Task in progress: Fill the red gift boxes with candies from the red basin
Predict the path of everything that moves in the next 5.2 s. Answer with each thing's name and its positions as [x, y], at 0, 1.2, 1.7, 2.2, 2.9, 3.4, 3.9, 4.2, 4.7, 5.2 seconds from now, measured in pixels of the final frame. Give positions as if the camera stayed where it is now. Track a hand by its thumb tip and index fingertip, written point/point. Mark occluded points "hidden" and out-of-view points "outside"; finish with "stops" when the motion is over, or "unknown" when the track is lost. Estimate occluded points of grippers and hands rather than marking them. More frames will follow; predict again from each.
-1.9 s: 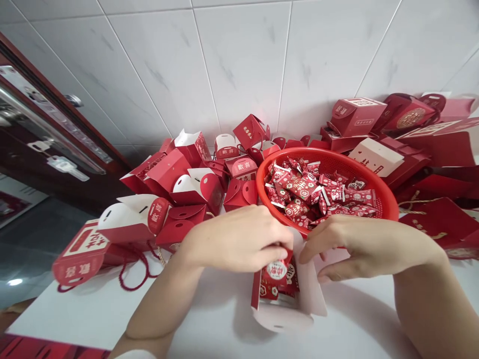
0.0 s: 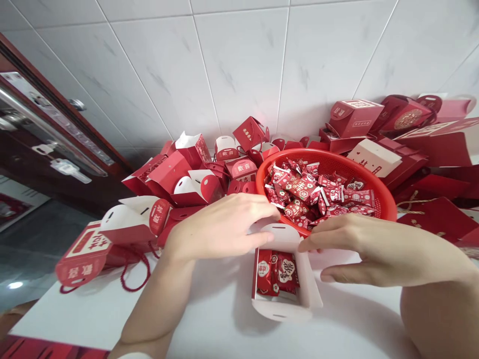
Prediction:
red gift box with rounded printed lid flaps: [283, 275] [281, 287] [277, 278] [280, 275] [280, 274] [282, 270] [283, 283] [283, 282] [303, 292] [308, 286]
left hand: [270, 232]/[274, 231] [264, 255]/[275, 245] [265, 249]/[268, 249] [284, 290]/[258, 269] [281, 269]/[276, 259] [279, 269]/[275, 249] [278, 279]/[277, 259] [280, 284]/[280, 260] [301, 286]/[297, 274] [302, 306]/[306, 271]

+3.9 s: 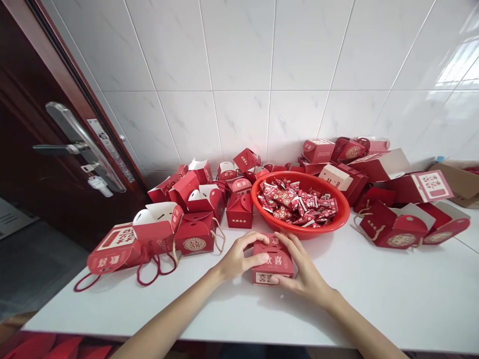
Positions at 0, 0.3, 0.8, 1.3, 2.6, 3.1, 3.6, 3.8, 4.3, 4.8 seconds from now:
red gift box with rounded printed lid flaps: [272, 261] [273, 260] [287, 262] [292, 258] [316, 263] [462, 289] outside hidden hidden hidden
left hand: [269, 256]/[268, 245] [270, 258]/[270, 245] [284, 258]/[282, 254] [285, 271]/[288, 251] [288, 263]/[290, 243] [285, 258]/[285, 256] [286, 260]/[285, 262] [284, 263]/[286, 263] [265, 177]/[269, 179] [276, 170]/[273, 166]
right hand: [270, 274]/[273, 234] [274, 278]/[273, 239] [280, 283]/[283, 248] [284, 288]/[288, 248] [318, 276]/[318, 252] [466, 286]/outside outside unknown

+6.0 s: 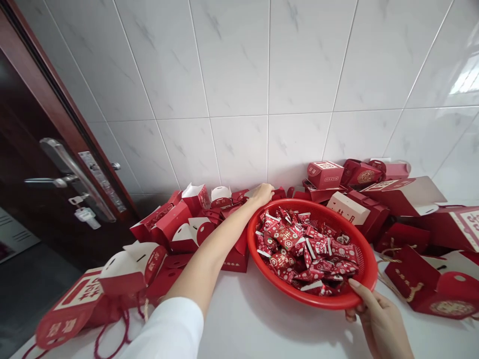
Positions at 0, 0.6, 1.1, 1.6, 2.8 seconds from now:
pair of red gift boxes with cord handles: [274, 196] [266, 164] [211, 178] [270, 167] [178, 200]
left hand: [278, 195]/[275, 190] [259, 149]/[259, 156] [213, 160]/[215, 167] [257, 146]/[258, 147] [199, 178]/[204, 181]

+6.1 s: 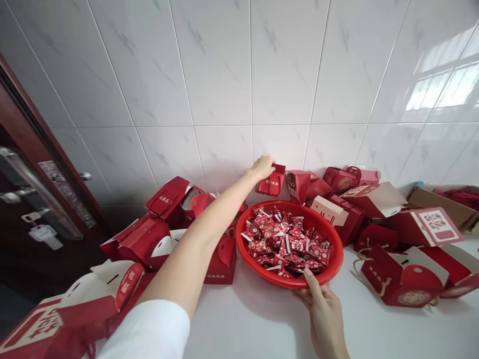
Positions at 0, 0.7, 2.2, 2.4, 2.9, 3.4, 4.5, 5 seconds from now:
red plastic basin of candies: [289, 243] [280, 232] stops
red gift box with gold round emblem and red cords: [271, 181] [232, 168] [238, 193] [238, 193] [239, 192] [242, 194] [261, 336] [263, 314]
left hand: [278, 170]/[275, 166] [226, 154]/[225, 154] [285, 197]/[286, 190] [287, 203]/[286, 191] [250, 197]/[245, 191] [231, 185]/[227, 193] [309, 302]/[284, 308] [265, 295]/[273, 287]
right hand: [305, 269]/[305, 291] [268, 253]/[262, 268] [298, 271]/[300, 294] [293, 276]/[295, 302] [288, 284]/[295, 309] [291, 285]/[302, 307] [291, 342]/[268, 304] [276, 349]/[266, 284]

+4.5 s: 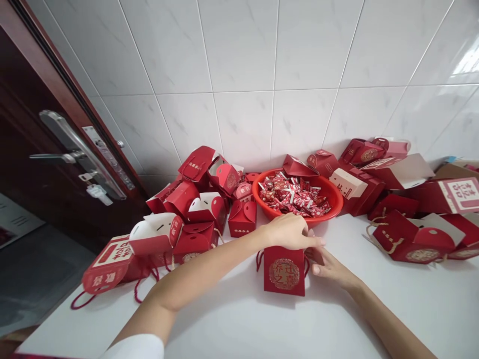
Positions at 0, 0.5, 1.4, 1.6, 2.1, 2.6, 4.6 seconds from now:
red gift box with gold round emblem and red cords: [284, 267] [286, 253] [282, 249] [281, 248] [281, 247] [284, 247] [281, 252]
left hand: [327, 245]/[303, 250] [291, 237]/[296, 233] [273, 263]/[262, 236] [273, 253]/[257, 231] [275, 249]/[259, 229] [253, 225]/[254, 221] outside
right hand: [312, 268]/[288, 249] [296, 277]/[286, 235] [288, 269]/[287, 228] [289, 270]/[282, 231] [289, 266]/[281, 229] [290, 265]/[286, 228] [289, 275]/[287, 232]

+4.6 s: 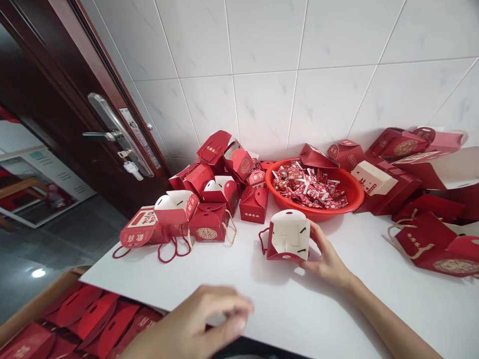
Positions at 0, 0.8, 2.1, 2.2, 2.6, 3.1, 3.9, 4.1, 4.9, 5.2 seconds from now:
red gift box with gold round emblem and red cords: [288, 237] [293, 235] [295, 229] [292, 230] [292, 232] [292, 234] [291, 232] [290, 231] [292, 231] [288, 233]
left hand: [242, 340]/[248, 348] [269, 217]/[274, 205] [283, 261]/[281, 214] [280, 266]/[279, 213] [290, 220]/[267, 230] [286, 230]/[274, 226] [278, 229]/[270, 236] [278, 230]/[279, 226] [277, 238]/[286, 220] [281, 257]/[288, 216]
right hand: [293, 259]/[296, 219] [298, 252]/[309, 215] [296, 252]/[302, 212] [295, 251]/[300, 213] [312, 230]/[319, 231] [314, 225]/[314, 246] [317, 225]/[316, 245] [316, 225]/[314, 244] [321, 226]/[320, 220] [318, 228]/[306, 228]

